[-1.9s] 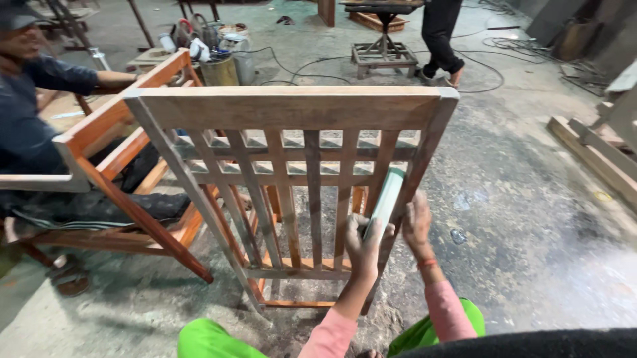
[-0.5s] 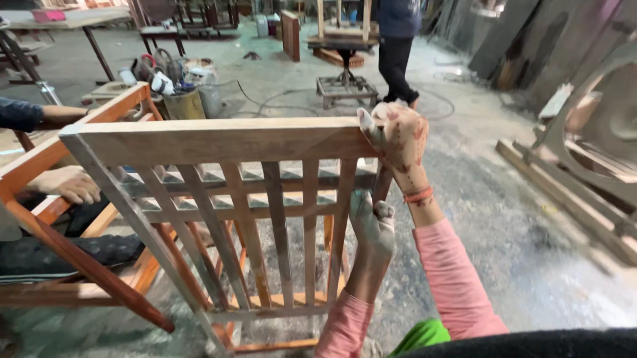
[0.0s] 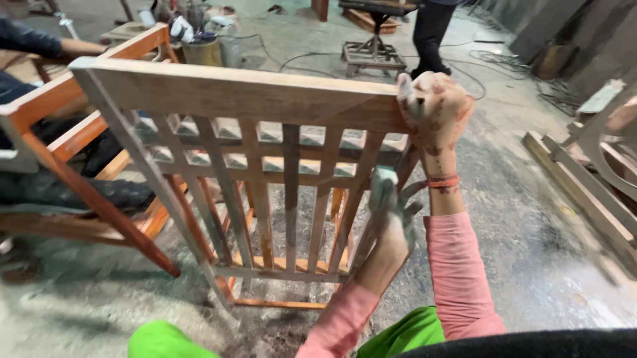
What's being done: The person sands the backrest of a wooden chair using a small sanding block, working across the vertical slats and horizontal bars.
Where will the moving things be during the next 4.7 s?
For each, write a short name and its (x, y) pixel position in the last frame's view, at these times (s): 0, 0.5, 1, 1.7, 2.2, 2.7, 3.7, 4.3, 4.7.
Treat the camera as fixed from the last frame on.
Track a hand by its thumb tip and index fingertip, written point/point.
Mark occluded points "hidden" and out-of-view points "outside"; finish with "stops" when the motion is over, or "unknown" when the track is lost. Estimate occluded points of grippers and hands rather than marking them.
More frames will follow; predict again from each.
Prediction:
pale green sanding block: (384, 185) (385, 184) (384, 186) (382, 185) (379, 192) (391, 189) outside (273, 325) (330, 233)
left hand: (388, 181)/(382, 168) (384, 178)/(385, 175) (389, 179)/(394, 181) (384, 181)/(389, 178) (335, 249)/(340, 238) (394, 198)/(390, 192) outside (275, 343)/(275, 335) (333, 250)/(337, 238)
right hand: (405, 81)/(418, 102) (405, 91)/(427, 91) (412, 83)/(420, 101) (413, 82)/(421, 102) (413, 86)/(422, 101) (422, 230)/(443, 218) (345, 206)/(347, 186) (352, 204)/(349, 199) (368, 125)/(380, 85)

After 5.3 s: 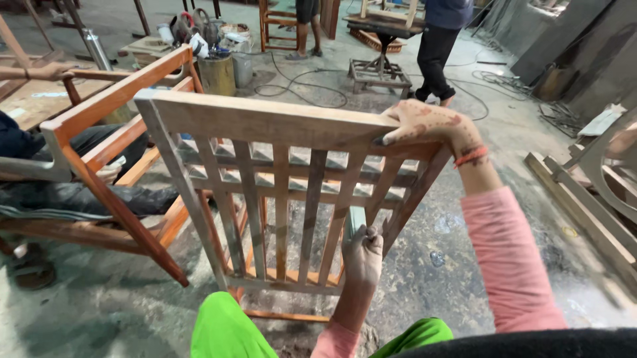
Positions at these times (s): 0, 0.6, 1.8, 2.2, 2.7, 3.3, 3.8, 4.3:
left hand: (366, 227)/(363, 222) (371, 220)/(369, 224) (360, 212)/(359, 207) (350, 222)/(353, 217) (349, 203)/(350, 207) (348, 215)/(354, 216) (345, 222)/(354, 219) (354, 213)/(360, 213)

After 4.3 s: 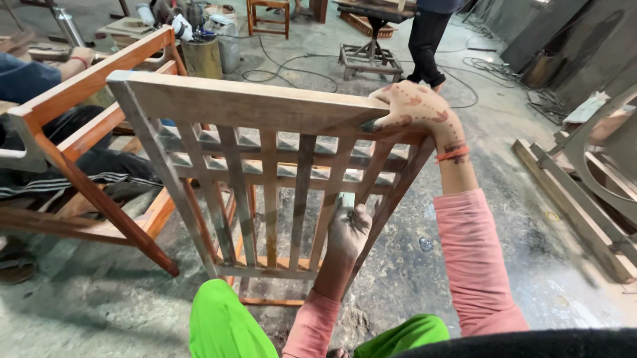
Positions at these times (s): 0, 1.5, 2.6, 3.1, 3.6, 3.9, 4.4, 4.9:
pale green sanding block: (346, 202) (342, 278) (383, 211) (378, 203) (373, 208) (377, 206) (331, 246) (320, 204)
left hand: (343, 200)/(349, 201) (333, 299)/(343, 298) (384, 214)/(384, 202) (379, 196)/(383, 206) (364, 212)/(379, 209) (370, 206)/(384, 207) (321, 273)/(347, 256) (320, 200)/(326, 207)
right hand: (372, 130)/(369, 107) (364, 192)/(361, 180) (406, 94)/(418, 95) (409, 100)/(417, 101) (417, 100)/(421, 92) (418, 99)/(419, 99) (421, 100)/(424, 94) (424, 97)/(427, 95)

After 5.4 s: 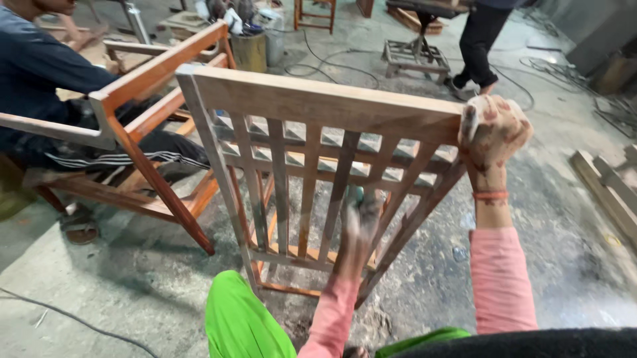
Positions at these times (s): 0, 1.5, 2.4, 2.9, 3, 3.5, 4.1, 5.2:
pale green sanding block: (356, 196) (354, 200) (358, 201) (356, 193) (355, 197) (316, 217) (315, 218) (321, 192)
left hand: (356, 191)/(361, 197) (346, 195)/(352, 202) (352, 202)/(365, 214) (354, 189)/(361, 190) (353, 193)/(360, 191) (309, 242)/(312, 242) (307, 235)/(308, 238) (317, 184)/(327, 192)
right hand: (473, 103)/(475, 103) (478, 102)/(480, 111) (471, 93)/(478, 104) (470, 98)/(474, 103) (470, 100)/(474, 103) (472, 98)/(477, 110) (475, 103)/(474, 116) (469, 105)/(468, 118)

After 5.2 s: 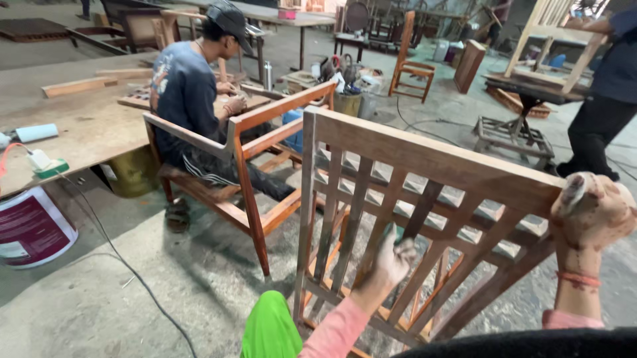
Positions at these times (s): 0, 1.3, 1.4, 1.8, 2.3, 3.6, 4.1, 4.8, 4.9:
pale green sanding block: (394, 235) (403, 240) (399, 232) (397, 238) (396, 235) (265, 318) (276, 315) (356, 253) (365, 241)
left hand: (392, 226)/(400, 236) (395, 228)/(406, 238) (394, 228)/(404, 240) (387, 233)/(398, 242) (391, 221)/(399, 229) (258, 329)/(266, 318) (267, 326)/(274, 318) (341, 267)/(347, 267) (354, 252)/(360, 248)
right hand: (570, 183)/(567, 196) (580, 180)/(580, 189) (577, 182)/(579, 190) (576, 178)/(579, 183) (574, 179)/(578, 178) (413, 226)/(408, 214) (402, 220)/(405, 207) (422, 156)/(440, 159) (430, 137)/(450, 138)

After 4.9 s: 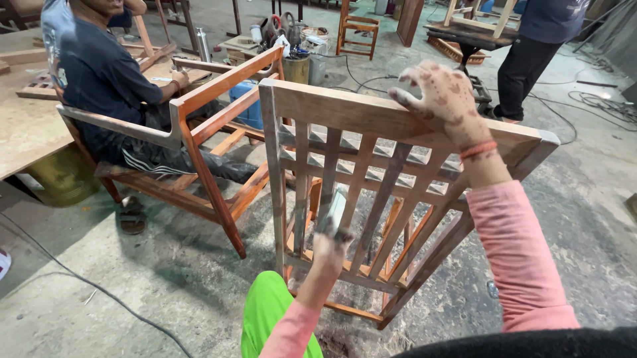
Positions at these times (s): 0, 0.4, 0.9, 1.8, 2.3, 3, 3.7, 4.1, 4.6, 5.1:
pale green sanding block: (335, 212) (339, 209) (343, 198) (341, 196) (338, 200) (339, 195) (294, 228) (319, 187) (311, 191) (314, 189)
left hand: (327, 224)/(332, 219) (333, 194)/(340, 197) (335, 195)/(345, 200) (334, 189)/(338, 197) (333, 203)/(338, 209) (334, 192)/(339, 207) (285, 247)/(291, 239) (304, 182)/(314, 181) (315, 192)/(313, 190) (314, 184)/(319, 188)
right hand: (391, 98)/(410, 98) (403, 116)/(386, 109) (387, 105)/(398, 110) (389, 106)/(396, 111) (393, 99)/(395, 106) (388, 113)/(402, 109) (394, 122)/(401, 105) (394, 123)/(402, 106) (397, 125)/(401, 107) (396, 126)/(397, 106)

